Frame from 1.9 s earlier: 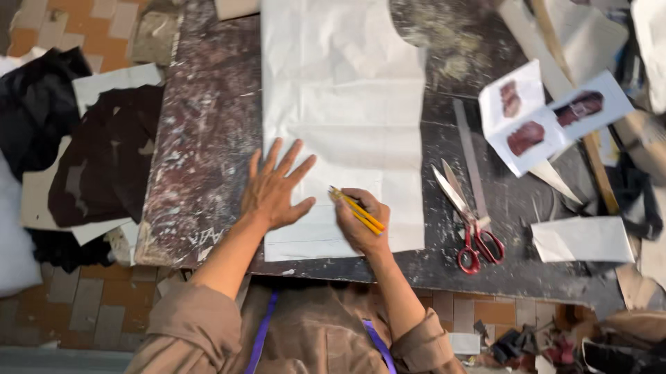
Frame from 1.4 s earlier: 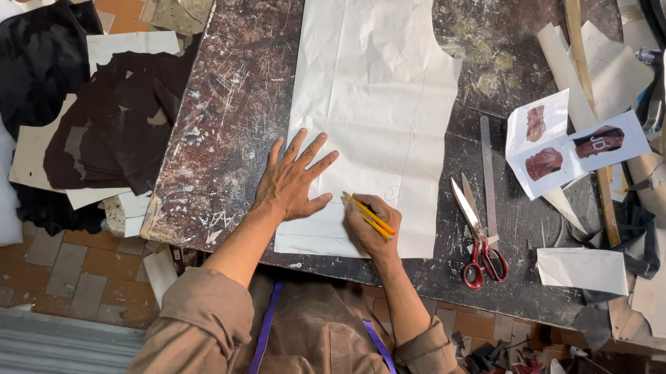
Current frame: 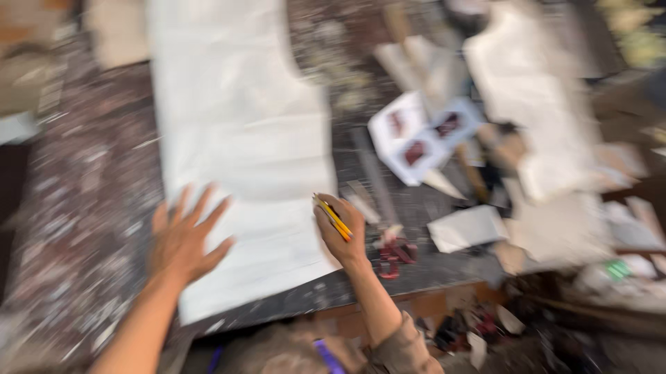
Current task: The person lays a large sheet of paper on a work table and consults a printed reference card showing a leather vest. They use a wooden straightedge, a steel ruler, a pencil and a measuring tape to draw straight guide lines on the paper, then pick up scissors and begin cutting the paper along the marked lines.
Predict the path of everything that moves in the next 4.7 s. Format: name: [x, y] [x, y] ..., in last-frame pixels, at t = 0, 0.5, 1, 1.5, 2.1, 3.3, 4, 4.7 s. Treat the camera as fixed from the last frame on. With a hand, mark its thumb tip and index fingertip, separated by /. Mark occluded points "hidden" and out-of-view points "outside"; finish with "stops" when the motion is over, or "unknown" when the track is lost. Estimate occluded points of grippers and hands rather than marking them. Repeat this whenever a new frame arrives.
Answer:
yellow pencils: [333, 217] [410, 177] stops
red-handled scissors: [383, 233] [383, 233] [377, 238] [353, 349] [322, 313] [323, 309] [320, 283] [316, 260]
left hand: [240, 236]/[234, 189] [245, 228]/[235, 187] [286, 231]/[268, 191] [297, 246]/[277, 194] [301, 241]/[280, 187] [300, 237]/[281, 187] [298, 233]/[279, 188] [299, 231]/[280, 189]
right hand: [316, 208]/[317, 194] [391, 253]/[394, 238] [379, 271]/[391, 271] [369, 364]/outside [309, 332]/[317, 346] [312, 332]/[323, 353] [308, 301]/[320, 321] [304, 274]/[315, 300]

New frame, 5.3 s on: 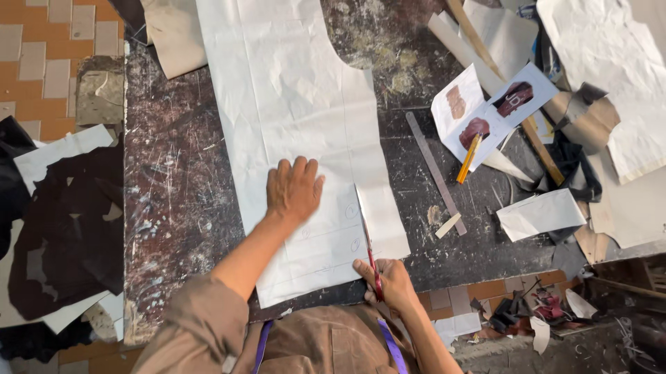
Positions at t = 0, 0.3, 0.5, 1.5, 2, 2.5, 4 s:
red-handled scissors: [369, 247] [369, 248] [368, 247] [364, 206] [362, 197] [357, 181] [342, 138]
left hand: [328, 177]/[316, 163] [332, 137]/[326, 115] [340, 139]/[337, 101] [349, 145]/[335, 100] [349, 140]/[335, 99] [348, 136]/[335, 99] [335, 132]/[322, 90]
right hand: [356, 261]/[367, 282] [356, 264]/[369, 286] [358, 265]/[372, 288] [354, 220]/[365, 247] [350, 209]/[361, 232] [345, 190]/[359, 218] [328, 137]/[339, 167]

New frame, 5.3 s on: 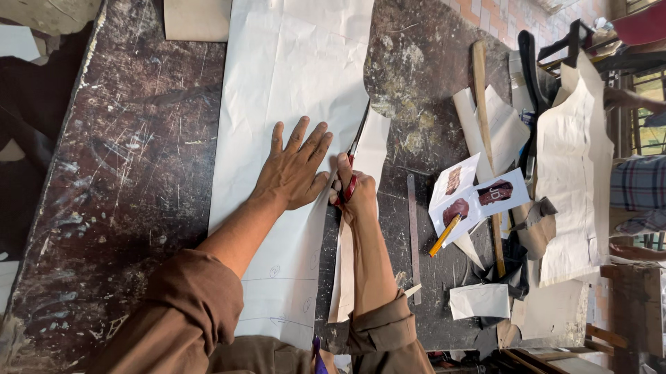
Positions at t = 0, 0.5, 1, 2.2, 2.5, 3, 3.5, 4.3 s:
yellow pencils: [444, 236] [444, 236] [444, 236] [444, 236] [444, 236] [444, 236] [444, 236] [479, 215]
red-handled scissors: [352, 154] [392, 253] [385, 258] [345, 132] [281, 8] [283, 23] stops
large white paper pattern: [286, 140] [286, 140] [292, 143] [207, 4] [224, 1] outside stops
long white paper strip: [362, 182] [362, 182] [362, 182] [362, 182] [362, 182] [362, 182] [351, 211] [349, 213]
left hand: [335, 170]/[337, 121] [322, 171]/[326, 116] [254, 157]/[193, 103] outside outside [242, 224]/[245, 215] [331, 304]/[332, 296] [359, 297]/[338, 267]
right hand: [338, 142]/[330, 173] [368, 255]/[371, 266] [354, 260]/[358, 269] [333, 168]/[348, 177] [275, 32]/[288, 35] [380, 265]/[390, 254] [337, 293]/[372, 261] [482, 228]/[494, 220]

